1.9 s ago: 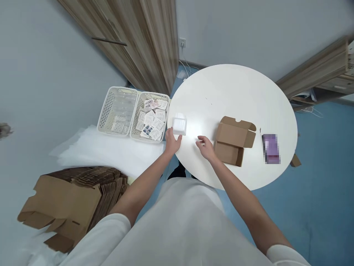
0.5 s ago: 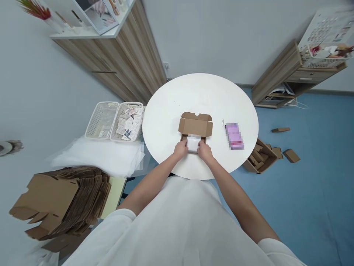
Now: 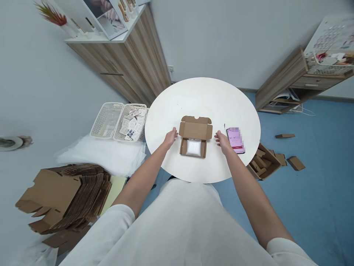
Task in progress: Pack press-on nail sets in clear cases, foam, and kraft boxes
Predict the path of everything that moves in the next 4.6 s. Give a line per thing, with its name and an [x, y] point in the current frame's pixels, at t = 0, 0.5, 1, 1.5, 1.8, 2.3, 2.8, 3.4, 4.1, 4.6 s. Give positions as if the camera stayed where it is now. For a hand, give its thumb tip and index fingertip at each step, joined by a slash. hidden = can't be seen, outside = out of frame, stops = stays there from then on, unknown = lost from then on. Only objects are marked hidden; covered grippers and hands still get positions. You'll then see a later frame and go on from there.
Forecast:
kraft mailer box: [194, 141] [194, 137] [193, 144] [193, 147] [193, 147] [191, 149] [194, 149] [195, 143] [193, 144] [191, 146]
left hand: [175, 129]/[178, 132] [175, 124]/[185, 129] [176, 132]/[182, 137] [183, 152]/[177, 143] [181, 156]/[179, 144] [174, 160]/[176, 148] [171, 147]/[174, 145] [172, 142]/[175, 137] [170, 144]/[173, 139] [169, 145]/[171, 140]
right hand: [218, 132]/[215, 134] [215, 126]/[206, 128] [211, 136]/[205, 138] [204, 153]/[209, 145] [204, 160]/[208, 149] [196, 163]/[199, 153] [196, 146]/[196, 155] [195, 140]/[196, 149] [194, 140]/[194, 149] [191, 148]/[194, 143]

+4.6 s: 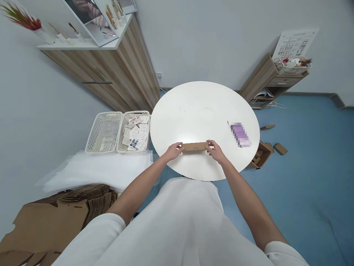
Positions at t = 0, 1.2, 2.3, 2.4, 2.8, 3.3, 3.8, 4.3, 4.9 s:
kraft mailer box: [195, 147] [210, 160] [249, 163] [258, 159] [261, 154] [261, 154] hidden hidden hidden
left hand: [184, 147]/[183, 143] [198, 161]/[194, 151] [282, 154]/[271, 150] unknown
right hand: [207, 147]/[207, 142] [217, 158]/[218, 153] [304, 170]/[300, 167] [314, 172]/[314, 168] [298, 168]/[294, 163] [241, 149]/[235, 146] [184, 168]/[179, 162] [161, 156]/[157, 154] [132, 142]/[129, 139]

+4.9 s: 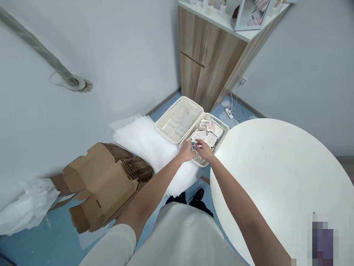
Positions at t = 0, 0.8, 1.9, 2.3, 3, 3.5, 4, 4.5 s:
card of reddish press-on nails: hidden [196, 142] [251, 207] [288, 260] [280, 251] [241, 208] [222, 174] [221, 174]
left hand: [195, 152]/[191, 142] [192, 149]/[190, 138] [247, 194]/[245, 186] [287, 259]/[280, 247] [278, 259]/[268, 237] [237, 217]/[237, 198] [219, 182]/[219, 169] [219, 183]/[216, 168]
right hand: [197, 148]/[195, 141] [198, 144]/[201, 140] [265, 219]/[261, 211] outside/[296, 257] outside/[293, 250] [247, 222]/[250, 204] [225, 185]/[230, 172] [223, 183]/[229, 175]

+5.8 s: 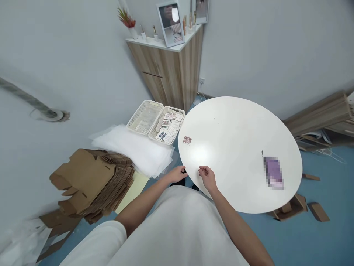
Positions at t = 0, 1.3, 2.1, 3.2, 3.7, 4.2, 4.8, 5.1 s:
clear hinged plastic case: hidden hidden [148, 131] [139, 130] [160, 154] [201, 178] [237, 181] [240, 181]
left hand: [188, 175]/[188, 170] [139, 160]/[141, 155] [148, 131]/[146, 128] [134, 128]/[134, 125] [154, 153]/[157, 152] unknown
right hand: [200, 170]/[199, 169] [155, 153]/[158, 152] [149, 129]/[149, 129] [143, 128]/[145, 127] [160, 160]/[164, 153] [209, 181]/[210, 174] [244, 180]/[244, 174] [243, 188]/[243, 175]

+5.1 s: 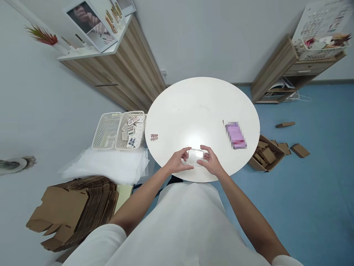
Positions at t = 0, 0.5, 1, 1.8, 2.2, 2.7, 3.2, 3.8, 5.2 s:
clear hinged plastic case: [196, 157] [193, 156] [192, 153] [192, 151] [192, 150] [193, 150] [194, 148] stops
left hand: [193, 168]/[193, 149] [191, 167]/[190, 148] [186, 164]/[187, 146] [185, 164]/[185, 157] [187, 159]/[186, 153] [188, 162]/[186, 154] [190, 161]/[188, 152] [185, 163]/[185, 154] [150, 142]/[153, 136]
right hand: [198, 162]/[200, 150] [195, 166]/[195, 154] [193, 164]/[194, 151] [197, 154]/[198, 149] [194, 160]/[199, 151] [196, 161]/[200, 153] [199, 158]/[200, 153] [199, 156]/[201, 153] [160, 142]/[160, 135]

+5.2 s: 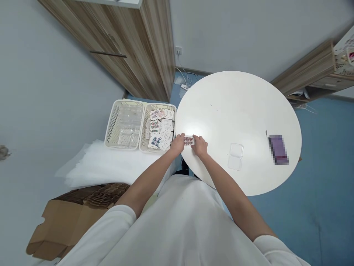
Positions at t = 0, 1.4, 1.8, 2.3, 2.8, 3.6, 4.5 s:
card of reddish press-on nails: [189, 140] [236, 164] [235, 163] [236, 163] [245, 167] [254, 172] [256, 171]
clear hinged plastic case: [236, 157] [236, 157] [236, 157] [237, 157] [245, 162] [254, 165] [255, 171]
left hand: [182, 145]/[185, 137] [228, 169]/[230, 156] [228, 167]/[229, 155] [228, 168]/[228, 158] [237, 168]/[234, 161] [246, 173]/[240, 164] [246, 171]/[243, 164]
right hand: [193, 146]/[193, 136] [237, 171]/[239, 159] [237, 169]/[238, 157] [238, 170]/[239, 157] [251, 170]/[248, 160] [262, 165]/[256, 158] [263, 175]/[257, 167]

